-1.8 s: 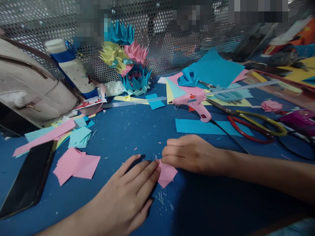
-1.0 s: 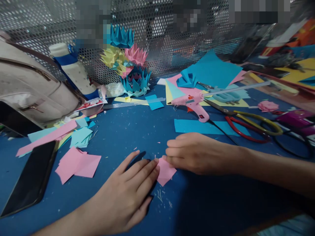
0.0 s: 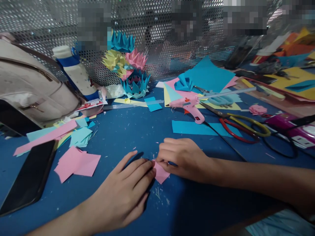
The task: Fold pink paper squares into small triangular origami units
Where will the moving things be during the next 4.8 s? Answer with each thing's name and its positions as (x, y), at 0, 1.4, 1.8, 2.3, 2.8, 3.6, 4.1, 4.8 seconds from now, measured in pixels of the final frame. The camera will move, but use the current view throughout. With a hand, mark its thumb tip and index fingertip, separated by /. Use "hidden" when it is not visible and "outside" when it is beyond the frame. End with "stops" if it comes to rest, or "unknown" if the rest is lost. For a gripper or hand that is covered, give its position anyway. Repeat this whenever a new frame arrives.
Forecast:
small folded pink paper square: (160, 171) (162, 169) (161, 170) (159, 171) (155, 174) stops
left hand: (148, 191)/(158, 173) (145, 191)/(158, 175) (140, 193)/(157, 180) (143, 187)/(158, 175) (148, 196)/(162, 179) (153, 204)/(165, 176) (153, 202)/(164, 175) (152, 200)/(162, 175)
right hand: (159, 159)/(164, 163) (158, 160)/(156, 158) (158, 160)/(156, 156) (162, 158)/(155, 161) (164, 169)/(162, 171) (157, 167)/(159, 168) (158, 163)/(158, 167) (157, 164)/(157, 167)

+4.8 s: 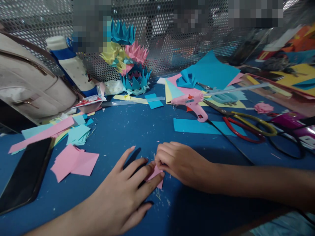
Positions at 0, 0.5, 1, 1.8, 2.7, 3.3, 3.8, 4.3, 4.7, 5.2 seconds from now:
left hand: (153, 202)/(163, 176) (152, 201)/(163, 176) (150, 198)/(163, 177) (148, 197)/(165, 179) (149, 197)/(162, 174) (150, 196)/(165, 177) (147, 195)/(165, 178) (149, 196)/(165, 176) (154, 204)/(163, 175) (149, 191)/(160, 182)
right hand: (157, 163)/(158, 166) (156, 163)/(157, 166) (160, 160)/(160, 163) (158, 166)/(161, 166) (155, 162)/(160, 164) (155, 165)/(158, 164) (156, 166)/(158, 164) (172, 177)/(165, 172) (168, 170)/(164, 167) (160, 172)/(163, 166)

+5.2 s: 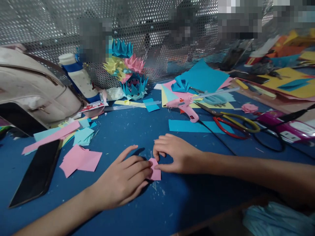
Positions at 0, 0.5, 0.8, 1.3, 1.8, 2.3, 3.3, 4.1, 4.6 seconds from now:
left hand: (146, 179)/(155, 173) (147, 186)/(156, 175) (146, 185)/(156, 174) (146, 185)/(153, 173) (146, 186)/(153, 171) (149, 189)/(157, 171) (163, 207)/(168, 171) (162, 200)/(167, 170) (161, 200)/(167, 172)
right hand: (156, 166)/(159, 161) (155, 161)/(157, 160) (152, 160)/(156, 160) (155, 162)/(157, 163) (162, 163)/(173, 162) (167, 176)/(166, 166) (162, 165)/(163, 163) (161, 164)/(161, 161) (172, 170)/(166, 169)

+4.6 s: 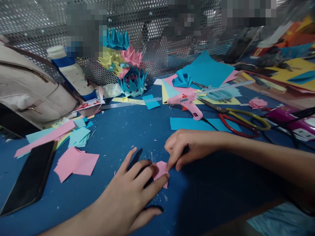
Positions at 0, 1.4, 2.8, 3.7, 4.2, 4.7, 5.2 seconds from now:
small folded pink paper square: (160, 173) (160, 174) (160, 174) (156, 160) (160, 162) stops
left hand: (163, 208)/(170, 176) (160, 208)/(168, 176) (159, 206)/(169, 178) (150, 188)/(159, 172) (151, 188)/(161, 169) (153, 190)/(160, 165) (156, 199)/(158, 166)
right hand: (176, 176)/(168, 173) (164, 168)/(164, 168) (169, 170)/(166, 169) (163, 154)/(162, 156) (159, 155)/(157, 153) (159, 156)/(160, 155) (163, 151)/(162, 156)

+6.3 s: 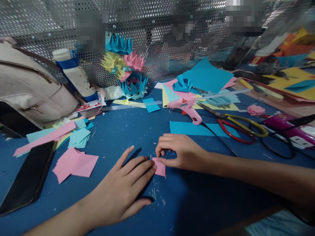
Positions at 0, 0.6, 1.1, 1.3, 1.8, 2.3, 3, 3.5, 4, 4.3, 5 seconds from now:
small folded pink paper square: (159, 167) (159, 167) (158, 167) (159, 167) (158, 168) (152, 163) (142, 154) stops
left hand: (154, 201)/(158, 170) (153, 200)/(156, 170) (154, 204)/(156, 172) (152, 195)/(157, 170) (155, 163)/(154, 156) (152, 154)/(147, 157) (137, 148)/(138, 153) (136, 155)/(142, 155) (139, 159)/(144, 156) (141, 169)/(145, 162) (140, 162)/(143, 161)
right hand: (158, 157)/(160, 158) (158, 163)/(166, 162) (169, 166)/(171, 164) (169, 166)/(179, 165) (160, 162)/(160, 159) (151, 159)/(156, 157) (146, 149)/(146, 150) (147, 151)/(150, 151) (148, 153)/(153, 153) (154, 156)/(158, 156) (144, 164)/(138, 153)

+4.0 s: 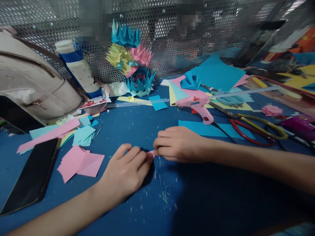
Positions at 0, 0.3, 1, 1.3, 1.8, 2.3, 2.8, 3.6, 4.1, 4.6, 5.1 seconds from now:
left hand: (149, 162)/(153, 158) (151, 172)/(155, 164) (150, 165)/(153, 163) (149, 157)/(149, 157) (147, 152)/(148, 156) (149, 154)/(148, 157) (146, 158)/(149, 159) (144, 165)/(150, 158) (144, 164)/(149, 157) (143, 162)/(151, 155) (142, 162)/(151, 155)
right hand: (157, 154)/(162, 154) (164, 158)/(168, 158) (153, 165)/(146, 154) (153, 161)/(154, 155) (152, 157)/(153, 155) (156, 153)/(155, 154) (154, 155)/(154, 156) (151, 153)/(154, 154) (156, 153)/(153, 154) (154, 151)/(154, 152) (154, 151)/(154, 151)

